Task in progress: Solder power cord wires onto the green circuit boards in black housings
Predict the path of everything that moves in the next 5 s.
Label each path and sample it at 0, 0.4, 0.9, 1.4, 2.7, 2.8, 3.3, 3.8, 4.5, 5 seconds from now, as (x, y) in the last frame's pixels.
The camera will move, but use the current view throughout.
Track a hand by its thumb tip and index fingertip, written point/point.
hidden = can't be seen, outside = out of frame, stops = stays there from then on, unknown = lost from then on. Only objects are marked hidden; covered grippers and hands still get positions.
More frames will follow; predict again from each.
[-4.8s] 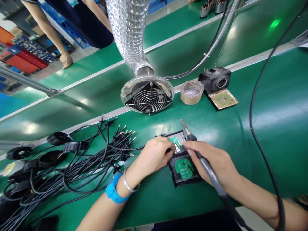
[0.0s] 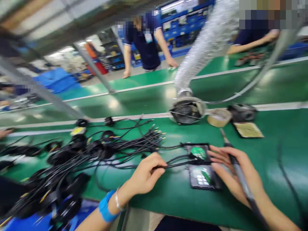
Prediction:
soldering iron: hidden (241, 184) (276, 194) (236, 191) (230, 191) (227, 190) (231, 199) (227, 203) (257, 206) (249, 210)
black power cord: (166, 167) (174, 184) (158, 181) (154, 174) (159, 184) (158, 186) (149, 182) (164, 207) (144, 174) (145, 173)
left hand: (164, 168)/(167, 168) (161, 183)/(166, 184) (216, 195)/(210, 176) (196, 185)/(190, 180) (202, 171)/(198, 175) (200, 169)/(196, 173) (199, 173)/(194, 178) (201, 198)/(201, 193) (196, 178)/(202, 178) (193, 178)/(200, 179)

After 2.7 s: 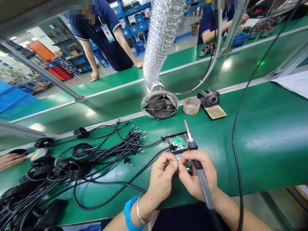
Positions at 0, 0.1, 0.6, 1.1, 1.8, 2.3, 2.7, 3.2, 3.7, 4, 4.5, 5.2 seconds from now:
soldering iron: (200, 172) (198, 172) (202, 178) (201, 183) (221, 177) (216, 183) (216, 185) (215, 184) (214, 185) (211, 188) (212, 181) (214, 172)
black power cord: (137, 188) (135, 191) (126, 190) (148, 209) (124, 182) (125, 181) (124, 182) (124, 182) (124, 182) (124, 182) (124, 182) (124, 180)
left hand: (177, 161)/(176, 166) (175, 159)/(174, 164) (175, 164)/(173, 170) (182, 186)/(181, 181) (177, 168)/(183, 167) (175, 169)/(181, 168) (174, 169)/(180, 165) (174, 169)/(180, 165) (175, 168)/(180, 166) (175, 169)/(180, 166) (175, 168)/(180, 166) (177, 164)/(179, 166)
right hand: (182, 165)/(185, 158) (181, 166)/(186, 160) (182, 173)/(185, 166) (189, 176)/(186, 170) (210, 174)/(200, 162) (208, 179)/(198, 175) (205, 178)/(195, 175) (204, 178)/(194, 175) (203, 176)/(194, 176) (202, 179)/(193, 181) unknown

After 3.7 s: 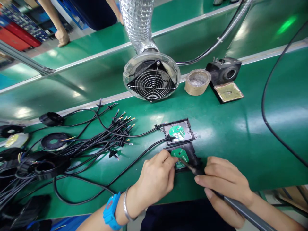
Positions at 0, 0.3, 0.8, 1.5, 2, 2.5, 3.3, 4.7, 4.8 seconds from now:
soldering iron: (226, 200) (220, 200) (223, 193) (228, 182) (225, 191) (224, 190) (223, 194) (204, 175) (205, 176)
left hand: (171, 165)/(178, 160) (171, 165)/(178, 161) (171, 164)/(178, 161) (174, 159)/(177, 161) stops

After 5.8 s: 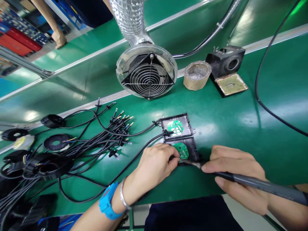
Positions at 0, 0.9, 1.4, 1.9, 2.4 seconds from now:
soldering iron: (238, 179) (236, 191) (235, 188) (239, 182) (239, 176)
right hand: (221, 176)/(208, 174) (219, 180)/(205, 184) (219, 179)/(206, 180) (222, 173)/(210, 186) (221, 172)/(212, 186)

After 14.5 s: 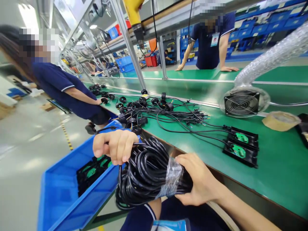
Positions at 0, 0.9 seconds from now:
plastic-wrapped bundle of black cords: (158, 175) (158, 168)
left hand: (93, 153)/(98, 156) (108, 140)/(110, 144)
right hand: (179, 193)/(174, 163) (177, 160)/(174, 160)

